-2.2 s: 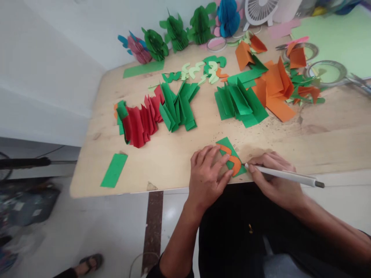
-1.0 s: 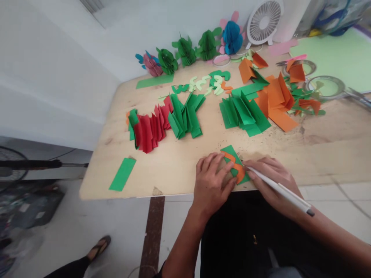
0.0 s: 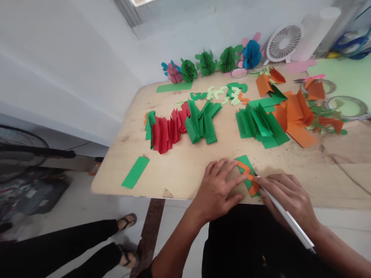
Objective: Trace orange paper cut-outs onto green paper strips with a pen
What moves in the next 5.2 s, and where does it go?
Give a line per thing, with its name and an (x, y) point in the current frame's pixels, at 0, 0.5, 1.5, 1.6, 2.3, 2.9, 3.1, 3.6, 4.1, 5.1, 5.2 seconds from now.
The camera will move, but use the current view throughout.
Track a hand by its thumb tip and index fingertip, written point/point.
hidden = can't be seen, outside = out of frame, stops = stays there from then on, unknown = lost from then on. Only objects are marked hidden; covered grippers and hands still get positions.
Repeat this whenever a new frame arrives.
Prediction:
white pen: (286, 215) (285, 214) (273, 179) (273, 179) (273, 182) (280, 188) (281, 189) (286, 182) (281, 182) stops
left hand: (243, 197)/(247, 178) (235, 200)/(242, 180) (236, 199)/(244, 177) unknown
right hand: (263, 191)/(254, 181) (263, 189)/(252, 180) (246, 170)/(243, 168) (245, 170)/(243, 168) (246, 171)/(243, 169) (251, 175)/(248, 173) stops

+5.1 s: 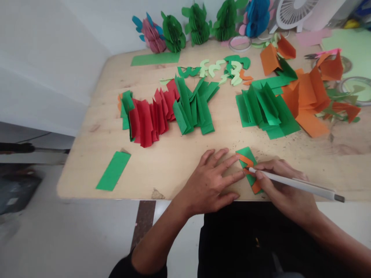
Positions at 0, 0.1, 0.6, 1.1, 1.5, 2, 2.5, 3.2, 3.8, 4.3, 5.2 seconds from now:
white pen: (296, 184) (298, 183) (300, 182) (297, 178) (307, 218) (294, 220) (295, 218) (302, 198) (299, 197) (301, 199) (313, 206)
left hand: (239, 197)/(245, 174) (239, 197)/(245, 174) (239, 197)/(246, 174) (240, 197)/(246, 174) (239, 196)/(245, 176) (245, 205)/(250, 182) (247, 213)/(257, 191) (245, 210)/(257, 190) stops
right hand: (257, 172)/(255, 172) (258, 171)/(256, 171) (260, 169)/(258, 170) (258, 167)/(256, 166) (270, 188)/(261, 179) (266, 191)/(260, 182) (267, 191)/(259, 182) (263, 183)/(259, 182) (260, 182)/(257, 182) (262, 182)/(260, 183) (270, 186)/(267, 187)

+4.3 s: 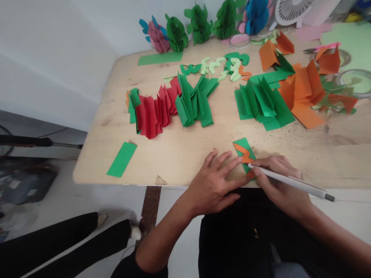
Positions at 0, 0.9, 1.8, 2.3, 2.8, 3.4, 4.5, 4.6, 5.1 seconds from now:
white pen: (290, 181) (301, 187) (299, 200) (306, 192) (300, 187) stops
right hand: (255, 168)/(253, 170) (263, 171)/(260, 172) (262, 179)/(257, 173) (263, 176)/(257, 174) (258, 176)/(256, 177) (259, 176)/(256, 178) (260, 176)/(257, 178) stops

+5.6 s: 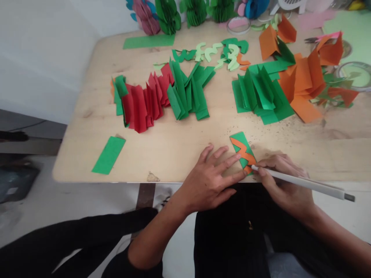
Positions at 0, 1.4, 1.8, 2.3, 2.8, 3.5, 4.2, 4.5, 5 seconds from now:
white pen: (302, 182) (302, 183) (306, 193) (297, 200) (299, 197) (262, 165) (259, 161) (277, 162) (290, 172)
orange wavy paper cut-out: (245, 155) (245, 155) (245, 155) (247, 157) (248, 158) (249, 159) (249, 161) (247, 162) (259, 162)
green paper strip: (243, 153) (244, 153) (245, 154) (248, 156) (248, 155) (247, 158) (249, 159) (249, 158) (253, 164)
left hand: (235, 190)/(247, 174) (235, 190)/(247, 175) (235, 191)/(247, 176) (240, 162)/(237, 156) (238, 159)/(240, 157) (240, 161)/(243, 157) (237, 160)/(238, 153) (239, 150)/(243, 146) (245, 149)/(247, 152)
right hand: (260, 168)/(257, 171) (261, 168)/(258, 168) (267, 171)/(260, 164) (270, 177)/(266, 166) (273, 175)/(270, 166) (252, 155)/(248, 147) (266, 151)/(261, 143) (272, 152)/(269, 145) (266, 155)/(261, 149)

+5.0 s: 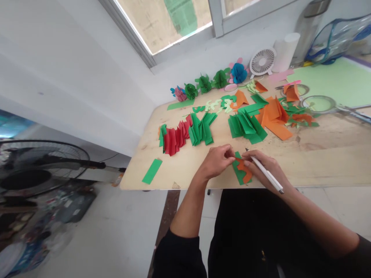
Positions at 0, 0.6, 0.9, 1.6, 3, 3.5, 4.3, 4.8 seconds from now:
white pen: (267, 174) (291, 176) (289, 177) (289, 178) (286, 178) (285, 179) (284, 181) (283, 181)
orange wavy paper cut-out: (244, 168) (261, 166) (260, 166) (261, 166) (260, 168) stops
green paper strip: (240, 170) (240, 168) (237, 165) (239, 162) (234, 159) (188, 134) hidden hidden
left hand: (233, 160)/(234, 161) (247, 184)/(246, 178) (239, 178)/(238, 177) (237, 179)/(235, 179) (225, 169)/(228, 173) (184, 142)/(186, 142) (231, 131)/(229, 130) (230, 134)/(232, 132)
right hand: (246, 162)/(244, 158) (265, 162)/(267, 160) (265, 162)/(267, 160) (265, 163)/(267, 160) (264, 163)/(266, 161) (265, 164)/(266, 162) (264, 164)/(263, 161) (264, 164)/(261, 162)

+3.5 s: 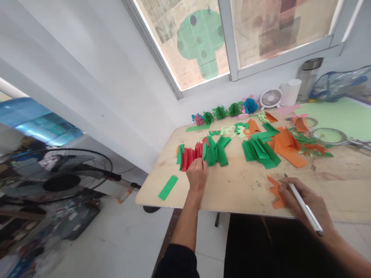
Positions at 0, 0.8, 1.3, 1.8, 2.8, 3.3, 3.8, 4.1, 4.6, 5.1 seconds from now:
white pen: (304, 205) (302, 208) (302, 208) (303, 208) (308, 203) (301, 201) (269, 196) (266, 198) (260, 194) (260, 197)
orange wavy paper cut-out: (276, 192) (276, 192) (275, 193) (277, 192) (277, 189) (266, 192) (255, 190) (253, 189) stops
green paper strip: hidden hidden hidden (259, 149) (252, 196) (258, 195) (253, 191) (252, 190) stops
left hand: (202, 161)/(203, 162) (245, 154)/(242, 153) (244, 156)/(246, 155) (256, 146)/(257, 148) (227, 207)/(231, 193) (258, 213)/(260, 204) (255, 205)/(255, 198) (255, 204)/(254, 194) (254, 203)/(254, 193) (253, 202)/(252, 189)
right hand: (281, 188)/(282, 186) (280, 188)/(278, 186) (280, 188)/(277, 186) (281, 187)/(278, 188) (280, 185)/(282, 184) (267, 184)/(269, 181) (256, 184)/(255, 183) (255, 184)/(253, 183) (253, 185)/(249, 181) (254, 186)/(246, 181)

